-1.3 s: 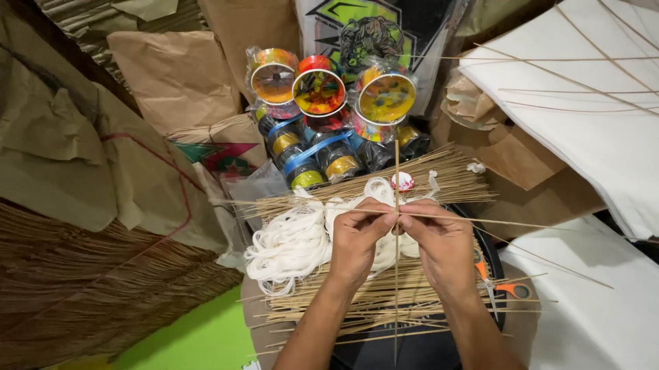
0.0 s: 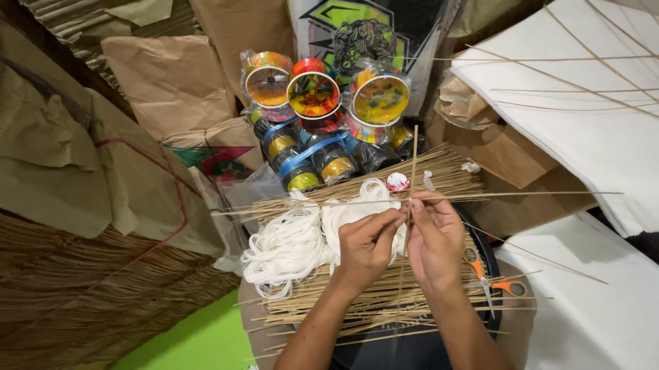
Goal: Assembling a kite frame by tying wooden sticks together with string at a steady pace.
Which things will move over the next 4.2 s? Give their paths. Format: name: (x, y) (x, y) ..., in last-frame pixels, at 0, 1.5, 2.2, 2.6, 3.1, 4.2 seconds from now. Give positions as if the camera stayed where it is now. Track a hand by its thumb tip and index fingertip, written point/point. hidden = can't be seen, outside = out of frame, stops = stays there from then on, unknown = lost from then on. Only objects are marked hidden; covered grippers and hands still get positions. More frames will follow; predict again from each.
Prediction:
crossed bamboo stick kite frame: (411, 200) (422, 195) (534, 171) (466, 221) (481, 236) (521, 150)
thin white tying thread: hidden hidden hidden hidden (429, 177) (454, 188)
left hand: (400, 213)/(410, 218) (410, 223)/(416, 224) (345, 186)/(349, 183) (364, 140)/(368, 146) (377, 119)/(382, 130) (361, 227)/(377, 251)
right hand: (416, 203)/(416, 195) (424, 200)/(423, 190) (532, 174)/(537, 165) (470, 226)/(460, 222) (483, 240)/(483, 232) (524, 150)/(526, 151)

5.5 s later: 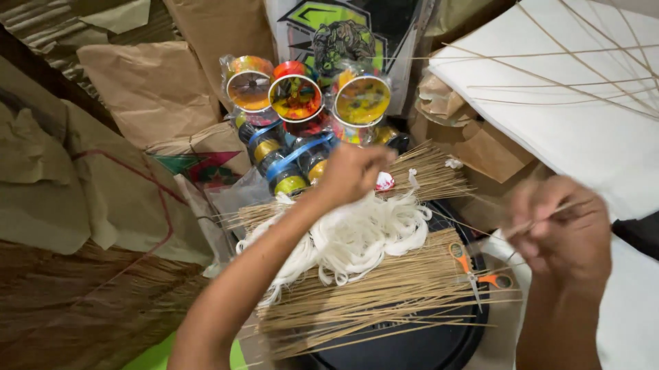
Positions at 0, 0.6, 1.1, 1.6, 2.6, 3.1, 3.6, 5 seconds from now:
crossed bamboo stick kite frame: (530, 224) (462, 181) (435, 201) (437, 200) (427, 196) (417, 192) (408, 190) (394, 179)
left hand: (387, 155)/(389, 171) (419, 219)/(415, 170) (430, 211)/(430, 194) (419, 209)/(416, 207) (409, 221)/(416, 230) (399, 210)/(394, 200) (414, 219)/(411, 217) (396, 195)/(394, 184)
right hand: (529, 233)/(538, 223) (466, 187)/(468, 185) (438, 208)/(440, 193) (437, 206)/(443, 188) (432, 202)/(430, 188) (422, 195)/(418, 186) (413, 193)/(410, 185) (406, 187)/(402, 182)

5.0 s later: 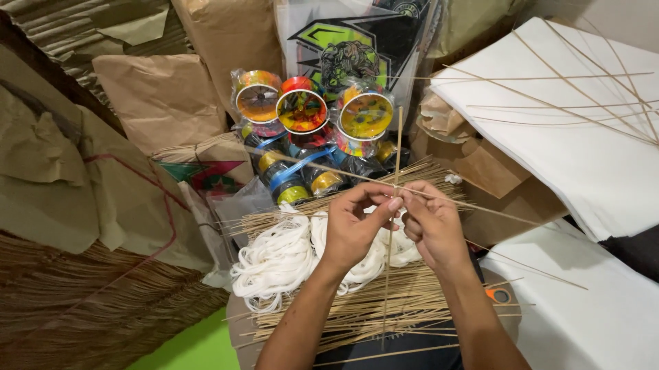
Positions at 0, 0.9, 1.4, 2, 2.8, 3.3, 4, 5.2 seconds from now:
crossed bamboo stick kite frame: (396, 187) (392, 197) (398, 247) (375, 233) (391, 199) (384, 207) (384, 211) (390, 238)
left hand: (398, 201)/(396, 191) (395, 206)/(395, 200) (395, 257)/(397, 248) (376, 249)/(375, 239) (393, 218)/(389, 205) (389, 220)/(383, 212) (389, 220)/(383, 214) (392, 250)/(390, 240)
right hand: (407, 196)/(404, 191) (444, 229)/(411, 221) (412, 156)/(404, 160) (457, 200)/(421, 175) (395, 194)/(390, 192) (387, 213)/(381, 211) (385, 222)/(379, 219) (388, 197)/(388, 204)

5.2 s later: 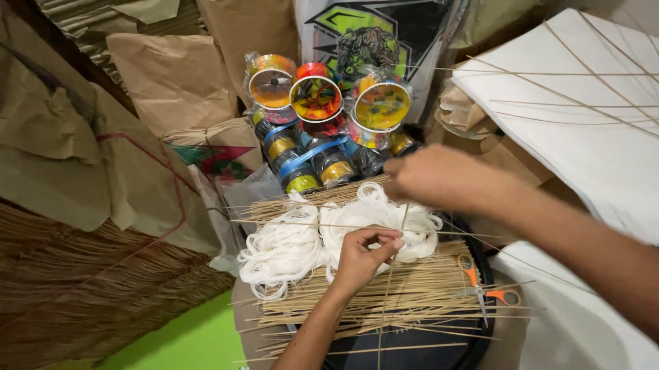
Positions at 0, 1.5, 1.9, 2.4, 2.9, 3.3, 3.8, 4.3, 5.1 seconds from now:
crossed bamboo stick kite frame: (401, 232) (388, 237) (383, 231) (397, 264) (383, 257) (382, 241) (395, 237) (388, 270) (384, 241)
left hand: (402, 245)/(400, 234) (391, 253)/(389, 240) (384, 242)/(383, 235) (396, 274)/(397, 267) (387, 270)/(385, 262) (384, 256)/(384, 247) (394, 247)/(396, 241) (389, 280)/(388, 273) (386, 256)/(382, 243)
right hand: (402, 191)/(401, 198) (394, 233)/(389, 236) (399, 263)/(390, 252) (402, 160)/(396, 164) (442, 199)/(415, 183) (393, 245)/(387, 245) (427, 260)/(399, 256) (411, 191)/(408, 200) (395, 240)/(386, 241)

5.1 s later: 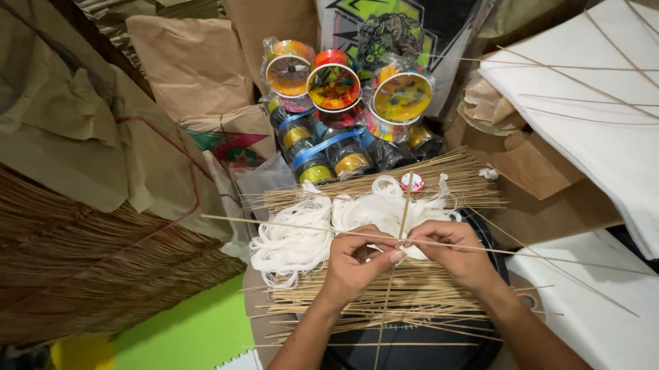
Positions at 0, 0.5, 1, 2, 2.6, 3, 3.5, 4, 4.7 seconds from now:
crossed bamboo stick kite frame: (399, 241) (397, 232) (401, 269) (400, 227) (423, 274) (396, 257) (398, 236) (396, 228) (400, 226)
left hand: (402, 256)/(398, 243) (397, 241)/(397, 236) (404, 281)/(401, 274) (402, 240)/(401, 233) (422, 285)/(422, 277) (397, 267)/(393, 261) (397, 253)/(394, 239) (397, 244)/(394, 233) (398, 239)/(398, 231)
right hand: (412, 240)/(402, 240) (425, 268)/(406, 263) (446, 173)/(445, 182) (411, 240)/(400, 235) (438, 158)/(426, 158) (460, 207)/(458, 213) (402, 247)/(389, 230) (442, 231)/(427, 210) (413, 242)/(399, 239)

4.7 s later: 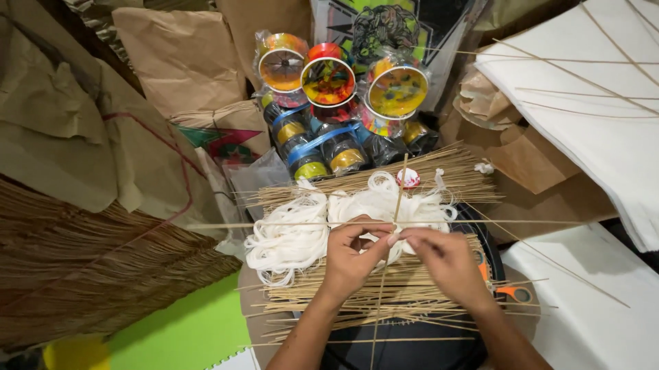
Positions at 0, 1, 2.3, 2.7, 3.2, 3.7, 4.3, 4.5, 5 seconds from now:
crossed bamboo stick kite frame: (395, 223) (380, 266) (422, 251) (391, 259) (393, 237) (400, 240) (387, 267) (390, 254) (387, 236)
left hand: (394, 237)/(394, 229) (383, 277)/(379, 268) (420, 261)/(422, 254) (390, 270)/(388, 261) (392, 251)/(389, 238) (402, 250)/(403, 244) (386, 278)/(386, 270) (389, 266)/(388, 256) (387, 247)/(388, 240)
right hand: (409, 239)/(395, 235) (466, 185)/(466, 196) (439, 184)/(412, 190) (441, 194)/(441, 207) (398, 255)/(374, 222) (446, 267)/(405, 255) (463, 188)/(463, 194) (453, 200)/(431, 173) (404, 241)/(394, 237)

